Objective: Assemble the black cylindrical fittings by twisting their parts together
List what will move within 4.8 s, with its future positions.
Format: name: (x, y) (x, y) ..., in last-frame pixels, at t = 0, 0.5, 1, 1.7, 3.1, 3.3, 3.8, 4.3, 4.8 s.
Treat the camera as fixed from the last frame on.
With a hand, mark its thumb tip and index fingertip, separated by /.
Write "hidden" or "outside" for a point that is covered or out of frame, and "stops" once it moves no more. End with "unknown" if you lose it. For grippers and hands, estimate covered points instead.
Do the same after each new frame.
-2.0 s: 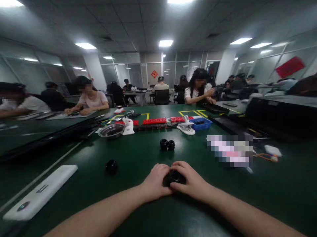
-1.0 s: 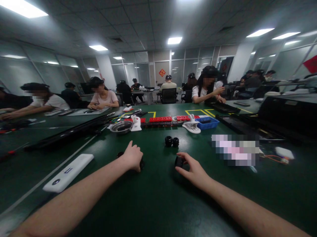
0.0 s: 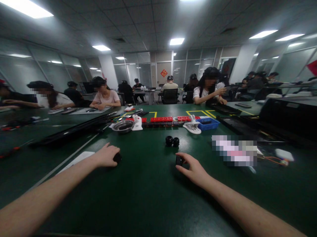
black round fitting cap: (180, 161) (175, 167) (156, 167) (111, 151) (115, 155) stops
left hand: (116, 162)/(119, 155) (170, 173)/(171, 159) (159, 174)/(160, 168) (116, 152)/(112, 146) (118, 162)/(119, 150) (119, 161)/(118, 150) (119, 161)/(119, 143) (116, 159)/(118, 149) (117, 159)/(119, 149)
right hand: (178, 166)/(176, 155) (178, 173)/(173, 161) (176, 178)/(169, 161) (176, 170)/(171, 161) (177, 170)/(173, 165) (177, 171)/(173, 167) stops

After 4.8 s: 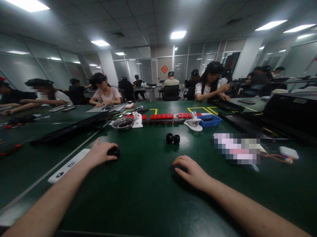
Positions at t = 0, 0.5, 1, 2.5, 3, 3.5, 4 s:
black cylindrical fitting: (169, 138) (169, 138) (165, 140) (171, 166) stops
left hand: (116, 157)/(118, 147) (165, 142)/(159, 132) (167, 145)/(167, 137) (172, 180)/(174, 165) (172, 178)/(174, 165) stops
right hand: (177, 169)/(173, 167) (177, 169)/(173, 167) (181, 166)/(177, 164) (171, 171)/(170, 161) (172, 170)/(170, 162) (175, 171)/(168, 160) (175, 173)/(167, 158)

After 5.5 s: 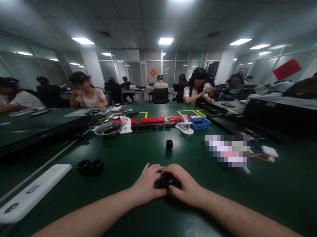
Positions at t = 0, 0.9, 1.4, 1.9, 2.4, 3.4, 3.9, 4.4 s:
right hand: (171, 188)/(162, 172) (172, 190)/(164, 168) (169, 190)/(164, 168) (167, 191)/(165, 168) (167, 189)/(167, 169) (169, 182)/(164, 173) (171, 184)/(163, 168) (169, 185)/(164, 166)

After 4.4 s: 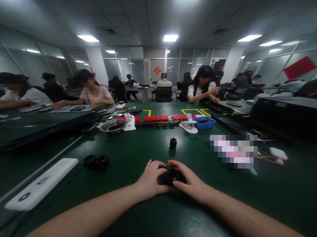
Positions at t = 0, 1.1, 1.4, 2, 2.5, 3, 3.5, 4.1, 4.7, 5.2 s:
right hand: (174, 182)/(169, 163) (172, 186)/(169, 165) (175, 185)/(168, 168) (175, 184)/(168, 167) (175, 184)/(169, 165) (173, 183)/(170, 166) (173, 179)/(172, 169) (175, 180)/(169, 171) (175, 181)/(169, 166) (175, 181)/(169, 164)

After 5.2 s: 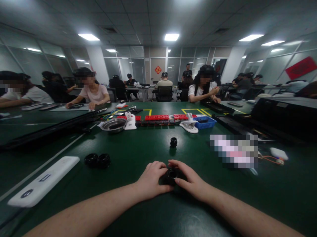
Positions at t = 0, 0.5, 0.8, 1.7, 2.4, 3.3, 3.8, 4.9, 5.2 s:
right hand: (175, 180)/(170, 163) (175, 179)/(172, 162) (176, 175)/(169, 169) (175, 181)/(169, 168) (175, 179)/(172, 163) (176, 184)/(168, 166) (175, 183)/(169, 162) (177, 182)/(170, 163) (174, 180)/(171, 169)

